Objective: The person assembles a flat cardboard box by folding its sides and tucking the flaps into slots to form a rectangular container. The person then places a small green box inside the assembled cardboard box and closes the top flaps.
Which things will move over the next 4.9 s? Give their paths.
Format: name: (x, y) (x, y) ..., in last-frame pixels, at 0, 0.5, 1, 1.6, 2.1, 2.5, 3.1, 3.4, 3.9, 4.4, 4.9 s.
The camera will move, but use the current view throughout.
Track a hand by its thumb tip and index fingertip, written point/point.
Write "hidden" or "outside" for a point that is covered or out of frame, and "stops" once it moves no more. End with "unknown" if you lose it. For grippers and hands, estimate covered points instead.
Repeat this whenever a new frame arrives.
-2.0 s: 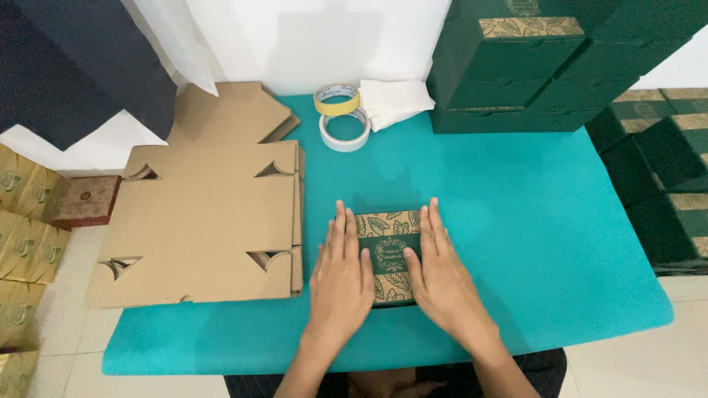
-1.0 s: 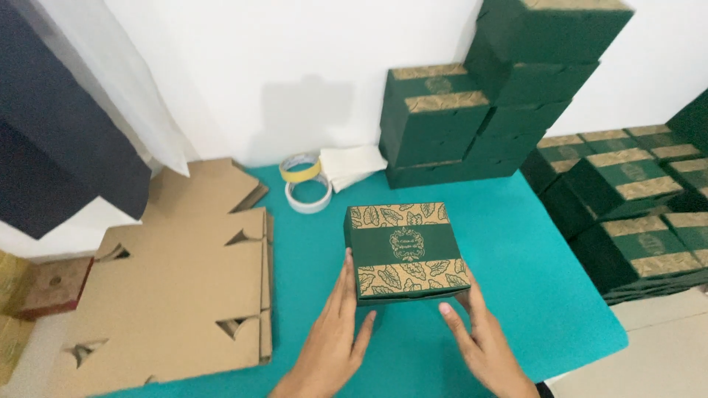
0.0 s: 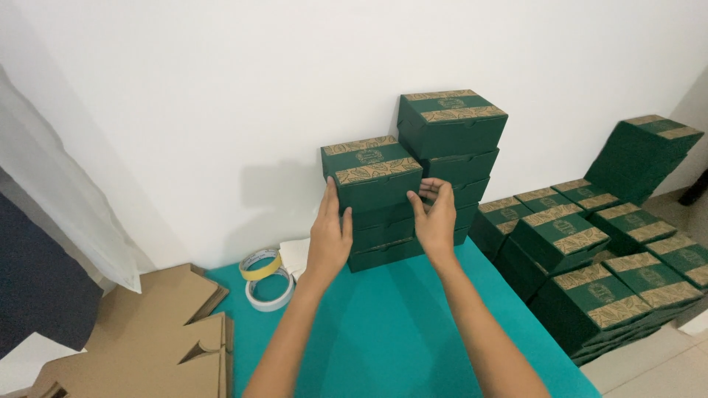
green box with gold leaf pattern: (372, 175) (375, 166) (375, 164) (382, 156) (382, 156) hidden hidden hidden hidden hidden hidden
left hand: (347, 208)/(332, 177) (353, 199)/(337, 171) (354, 194)/(340, 168) (364, 270)/(354, 231) outside outside outside outside outside outside outside
right hand: (412, 194)/(426, 184) (416, 188)/(432, 185) (442, 185)/(449, 182) (408, 220)/(408, 217) outside outside outside outside outside outside outside

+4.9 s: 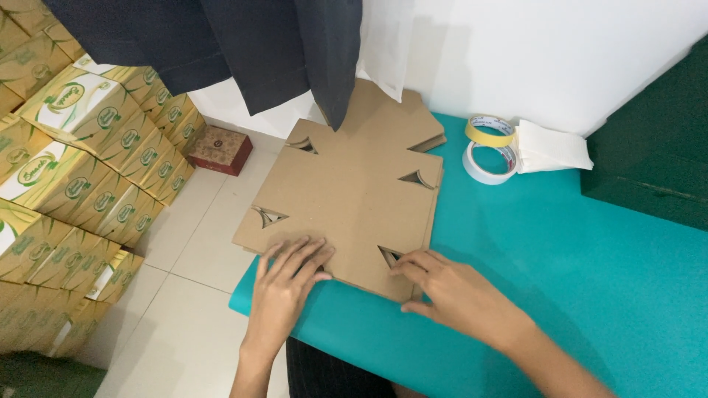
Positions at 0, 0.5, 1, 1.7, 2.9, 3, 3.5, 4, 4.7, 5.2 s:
flat brown and green cardboard box blank: (350, 191) (350, 191) (350, 189) (350, 190) (348, 192) (348, 191) (349, 192) (348, 192) (368, 199) (442, 281)
left hand: (330, 276)/(331, 249) (332, 276)/(331, 251) (331, 277)/(331, 251) (373, 289)/(370, 257) (395, 295)/(395, 263) (395, 295)/(395, 262) (398, 295)/(394, 262) (394, 289)/(395, 260) (336, 283)/(343, 261) (372, 333)/(397, 281)
right hand: (404, 312)/(391, 271) (393, 307)/(392, 262) (400, 309)/(390, 261) (409, 268)/(406, 244) (419, 264)/(408, 246) (419, 264)/(408, 246) (415, 267)/(406, 240) (414, 268)/(404, 237) (451, 295)/(448, 292) outside/(562, 390)

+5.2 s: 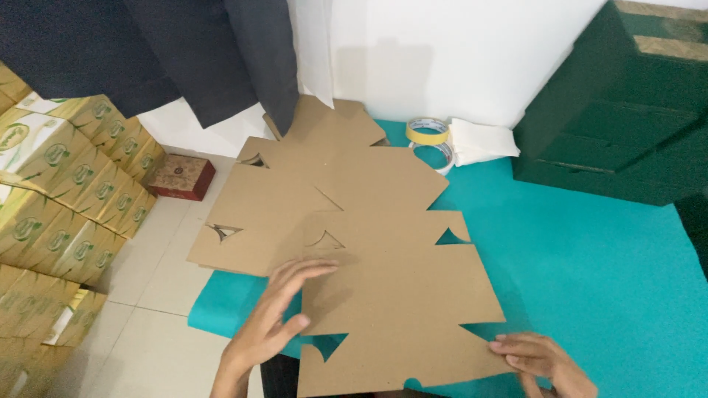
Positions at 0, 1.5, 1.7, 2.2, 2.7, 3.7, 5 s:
flat brown and green cardboard box blank: (393, 271) (478, 239) (470, 240) (467, 246) (464, 245) (469, 255) (500, 275)
left hand: (306, 315)/(338, 270) (389, 230)/(390, 204) (484, 316)/(482, 265) (480, 337)/(466, 272) (474, 340)/(457, 271) (446, 296)/(470, 274) (400, 278)/(387, 252)
right hand: (511, 368)/(503, 353) (542, 203)/(559, 200) (525, 204)/(540, 200) (489, 243)/(491, 215) (471, 240)/(479, 208) (479, 227)/(499, 204) (460, 305)/(449, 266)

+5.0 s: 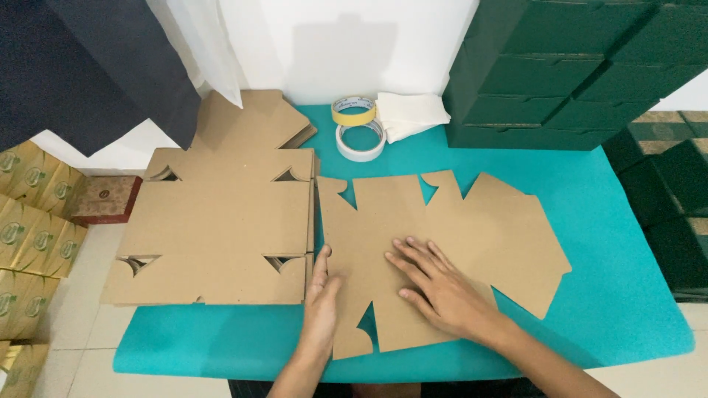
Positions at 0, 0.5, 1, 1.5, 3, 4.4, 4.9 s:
flat brown and green cardboard box blank: (437, 252) (449, 249) (451, 250) (453, 252) (440, 255) (436, 253) (435, 251)
left hand: (339, 273)/(326, 247) (406, 263)/(390, 230) (394, 211)/(374, 181) (403, 278)/(391, 237) (360, 342)/(362, 302) (350, 323)/(343, 296) (354, 332)/(338, 295)
right hand: (400, 292)/(385, 253) (415, 270)/(405, 244) (431, 265)/(425, 241) (430, 262)/(424, 239) (447, 254)/(441, 230) (352, 299)/(364, 277) (354, 299)/(372, 259)

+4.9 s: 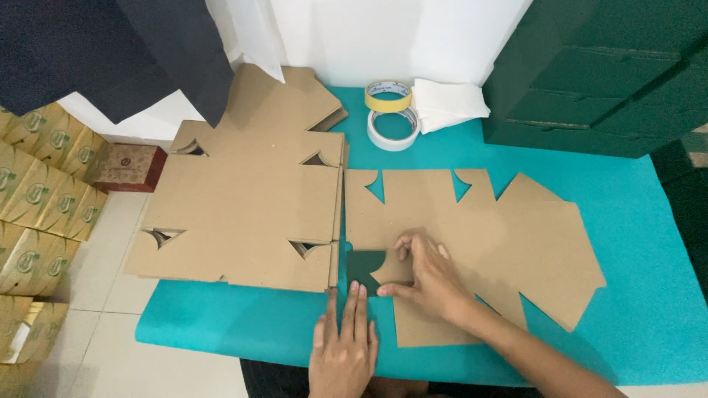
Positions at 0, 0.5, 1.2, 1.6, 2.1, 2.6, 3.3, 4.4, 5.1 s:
left hand: (376, 325)/(363, 287) (401, 308)/(392, 258) (357, 219)/(355, 165) (351, 202)/(362, 175) (378, 249)/(369, 216) (371, 249)/(365, 214) (383, 359)/(385, 321) (413, 322)/(412, 283) (410, 323)/(415, 287)
right hand: (377, 292)/(398, 252) (412, 283)/(408, 234) (377, 283)/(374, 233) (387, 265)/(381, 229) (394, 248)/(390, 217) (382, 231)/(379, 209) (468, 303)/(459, 269) (458, 281)/(471, 242) (443, 286)/(485, 235)

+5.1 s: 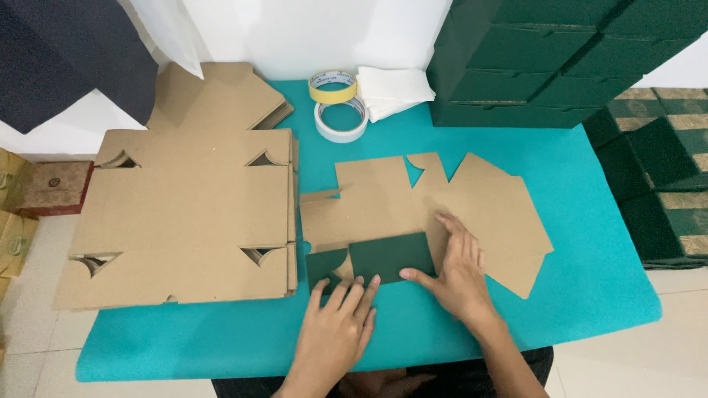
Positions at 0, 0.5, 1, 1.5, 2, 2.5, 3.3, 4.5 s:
left hand: (375, 314)/(376, 278) (347, 296)/(376, 272) (338, 168)/(331, 156) (345, 173)/(334, 161) (345, 184)/(346, 144) (355, 202)/(337, 144) (371, 237)/(369, 201) (347, 207)/(344, 179)
right hand: (403, 273)/(439, 218) (431, 267)/(451, 222) (410, 201)/(408, 174) (401, 211)/(401, 180) (400, 210)/(402, 178) (403, 211)/(404, 174) (414, 222)/(393, 196) (422, 217)/(412, 195)

